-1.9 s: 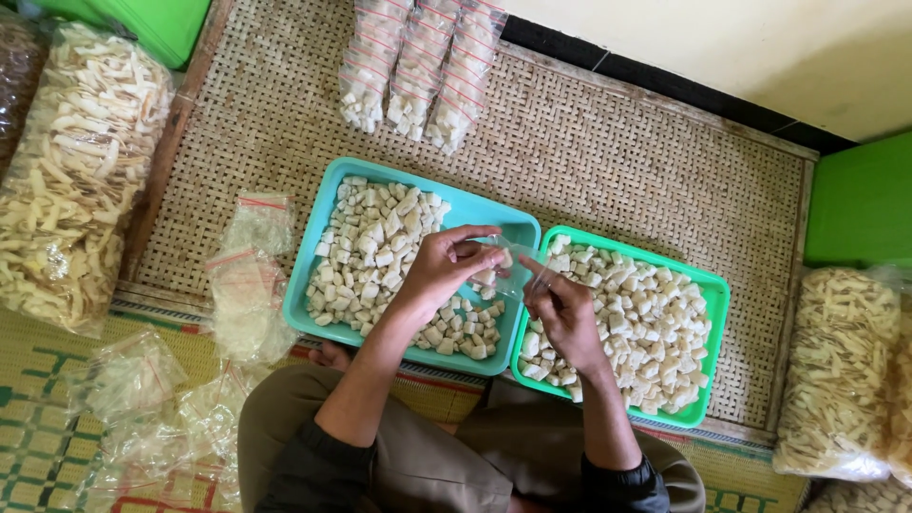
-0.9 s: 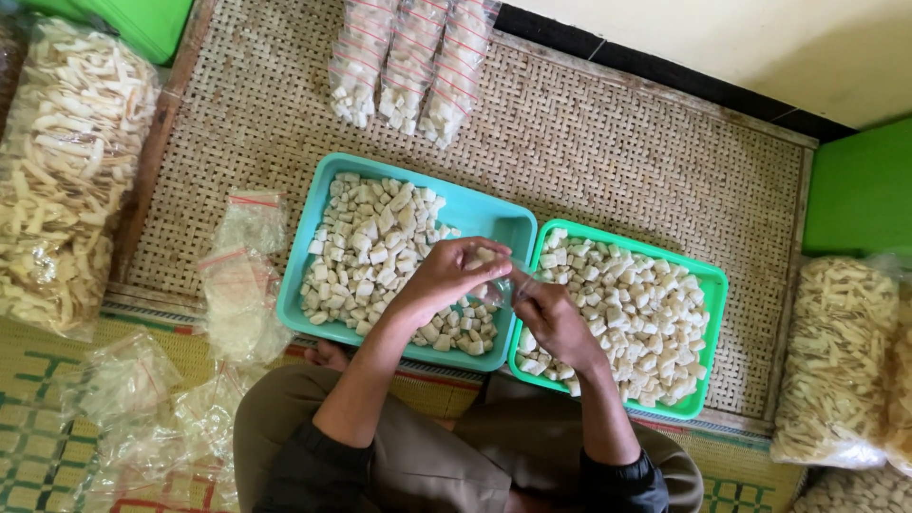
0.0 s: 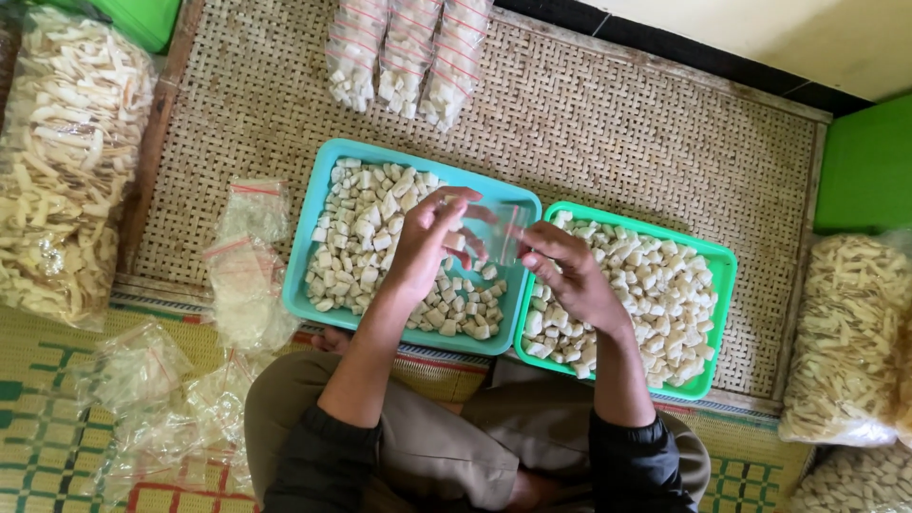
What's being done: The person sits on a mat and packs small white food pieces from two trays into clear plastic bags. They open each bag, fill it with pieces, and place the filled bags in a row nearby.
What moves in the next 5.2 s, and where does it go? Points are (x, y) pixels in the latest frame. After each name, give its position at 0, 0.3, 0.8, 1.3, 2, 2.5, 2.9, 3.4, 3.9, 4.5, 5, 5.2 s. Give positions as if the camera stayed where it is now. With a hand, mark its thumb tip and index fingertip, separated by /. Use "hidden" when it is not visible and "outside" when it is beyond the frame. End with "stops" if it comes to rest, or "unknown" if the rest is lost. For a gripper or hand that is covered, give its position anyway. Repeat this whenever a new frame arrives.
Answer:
small clear zip bag with white pieces: (494, 232) (442, 202) (444, 199) (461, 210) (475, 225) (488, 224) (496, 216) (495, 224) (465, 201) (429, 189) (434, 192) (444, 196)
small white food piece: hidden hidden hidden (526, 217) (483, 225) (483, 230) hidden hidden hidden hidden hidden hidden
left hand: (461, 200)/(478, 203) (400, 176)/(431, 180) (404, 177)/(425, 178) (427, 188)/(439, 191) (455, 194)/(472, 200) (451, 194)/(484, 187) (480, 210)/(490, 195) (466, 196)/(492, 194) (412, 176)/(455, 177) (387, 176)/(416, 171) (395, 177)/(422, 173) (403, 177)/(428, 172)
right hand: (527, 260)/(512, 232) (502, 276)/(501, 261) (483, 274)/(483, 260) (526, 229)/(538, 224) (485, 252)/(494, 221) (510, 228)/(499, 221) (505, 235)/(506, 216) (495, 250)/(487, 221) (543, 219)/(538, 199) (443, 255)/(448, 244) (450, 242)/(450, 239) (486, 235)/(487, 230)

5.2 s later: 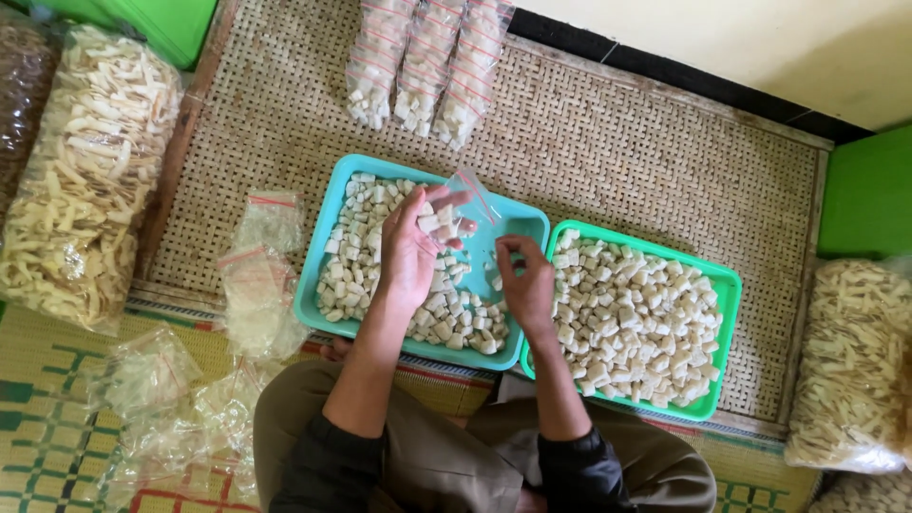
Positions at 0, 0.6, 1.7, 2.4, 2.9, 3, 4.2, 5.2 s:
small clear zip bag with white pieces: (456, 209) (465, 211) (497, 256) (503, 282) (503, 289) (506, 286) (436, 213) (485, 238)
left hand: (418, 191)/(442, 186) (430, 190)/(455, 187) (510, 240)/(509, 232) (518, 269)/(513, 275) (521, 269)/(516, 275) (517, 268)/(514, 275) (456, 231)/(451, 206) (491, 264)/(498, 219)
right hand: (494, 248)/(495, 244) (450, 275)/(455, 271) (502, 276)/(516, 249) (528, 303)/(523, 287) (518, 323)/(506, 296) (521, 318)/(509, 293) (455, 273)/(453, 267) (551, 243)/(557, 231)

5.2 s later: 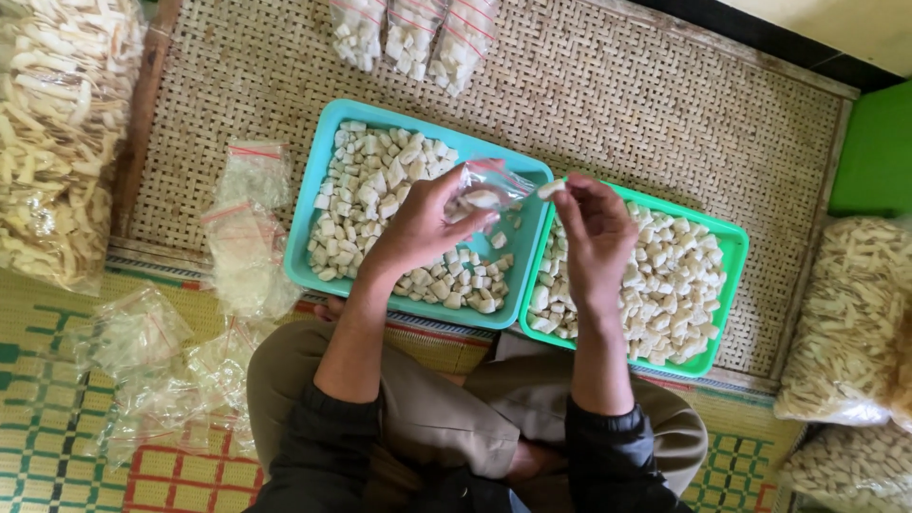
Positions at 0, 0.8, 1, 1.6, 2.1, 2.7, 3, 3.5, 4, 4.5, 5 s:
small clear zip bag with white pieces: (487, 191) (508, 231) (509, 237) (514, 254) (503, 257) (494, 264) (492, 265) (503, 252) (504, 247) (481, 189) (457, 176)
left hand: (494, 219)/(502, 169) (519, 266)/(535, 220) (518, 270)/(536, 219) (505, 250)/(517, 244) (507, 241)/(517, 252) (504, 236)/(513, 243) (504, 235)/(520, 233) (504, 262)/(513, 229) (518, 284)/(534, 223) (494, 216)/(492, 167) (471, 192)/(463, 135)
right hand: (557, 197)/(565, 184) (538, 232)/(535, 220) (544, 252)/(521, 229) (545, 259)/(520, 228) (536, 258)/(515, 240) (534, 267)/(514, 254) (534, 270)/(509, 252) (533, 265)/(514, 253) (522, 270)/(498, 254) (552, 222)/(548, 200) (458, 241)/(461, 232)

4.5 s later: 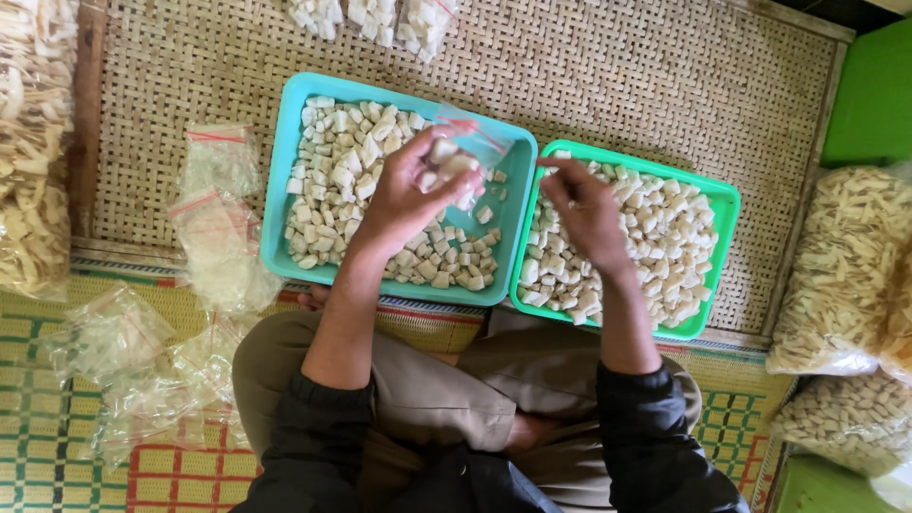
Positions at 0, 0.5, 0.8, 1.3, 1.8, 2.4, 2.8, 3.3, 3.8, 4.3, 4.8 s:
small clear zip bag with white pieces: (462, 157) (434, 144) (442, 151) (457, 164) (461, 191) (465, 205) (471, 210) (472, 188) (474, 186) (490, 140) outside
small white food piece: hidden hidden hidden (553, 143) (500, 164) (489, 184) hidden hidden hidden hidden hidden
left hand: (477, 185)/(473, 132) (450, 160)/(438, 97) (400, 132)/(441, 99) (432, 135)/(477, 115) (455, 164)/(496, 142) (470, 170)/(501, 152) (482, 169)/(512, 182) (483, 172)/(492, 169) (481, 173)/(488, 161) (477, 140)/(456, 102) (453, 140)/(451, 114)
right hand: (540, 187)/(535, 165) (444, 214)/(447, 205) (429, 207)/(434, 193) (559, 159)/(570, 144) (506, 164)/(509, 159) (500, 212)/(482, 180) (521, 202)/(507, 198) (514, 169)/(513, 128) (499, 162)/(502, 161) (514, 134)/(517, 132) outside

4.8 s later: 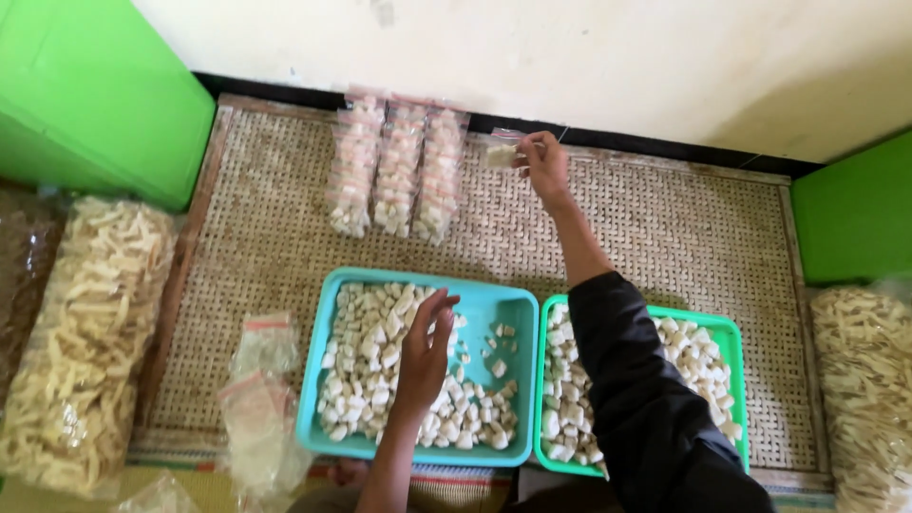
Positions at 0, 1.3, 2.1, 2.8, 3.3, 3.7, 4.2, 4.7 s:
small clear zip bag with white pieces: (504, 148) (455, 164) stops
empty clear zip bag with red seal: hidden hidden hidden hidden hidden (220, 409) (396, 420) (456, 401)
empty clear zip bag with red seal: (249, 402) (249, 402) (249, 402) (249, 402) (222, 422) (213, 464) (407, 489) (462, 440)
left hand: (450, 313)/(448, 291) (435, 334)/(439, 315) (265, 421)/(239, 390) (263, 417)/(245, 393) (239, 405)/(232, 406) (190, 417)/(190, 409) (382, 426)/(371, 419) (471, 408)/(457, 405)
right hand: (524, 140)/(523, 141) (515, 168)/(528, 153) (434, 394)/(435, 389) (427, 415)/(432, 412) (437, 413)/(442, 407) (441, 410)/(443, 392) (404, 442)/(426, 409) (469, 421)/(471, 417)

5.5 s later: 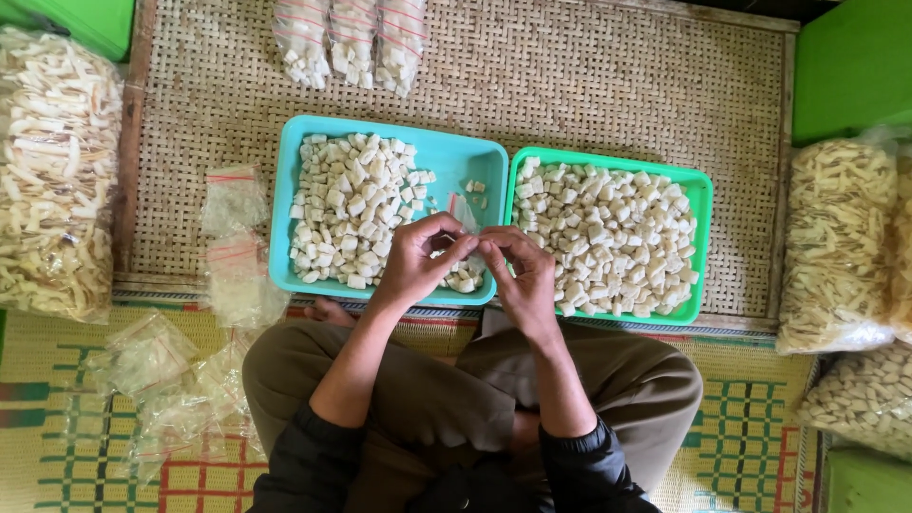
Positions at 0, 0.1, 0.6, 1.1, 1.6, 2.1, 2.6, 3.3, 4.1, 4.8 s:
empty clear zip bag with red seal: (459, 225) (460, 228) (465, 227) (441, 240) (464, 242) (466, 234) (474, 238) (485, 223) (477, 213) (484, 214)
empty clear zip bag with red seal: (463, 224) (464, 227) (484, 224) (488, 205) (232, 275) (233, 284) stops
left hand: (477, 243)/(470, 245) (478, 245)/(473, 248) (459, 241)/(453, 248) (438, 231)/(429, 207) (462, 231)/(460, 223) (453, 229)/(449, 236) (466, 237)/(465, 234) (470, 228)/(473, 227) (464, 231)/(473, 225) (468, 235)/(475, 231)
right hand: (481, 242)/(476, 243) (484, 243)/(478, 245) (517, 245)/(506, 249) (529, 219)/(517, 220) (227, 263)/(226, 268) (210, 276)/(211, 259) (498, 246)/(493, 245) (463, 251)/(473, 235) (474, 236)/(474, 233) (478, 239)/(476, 241)

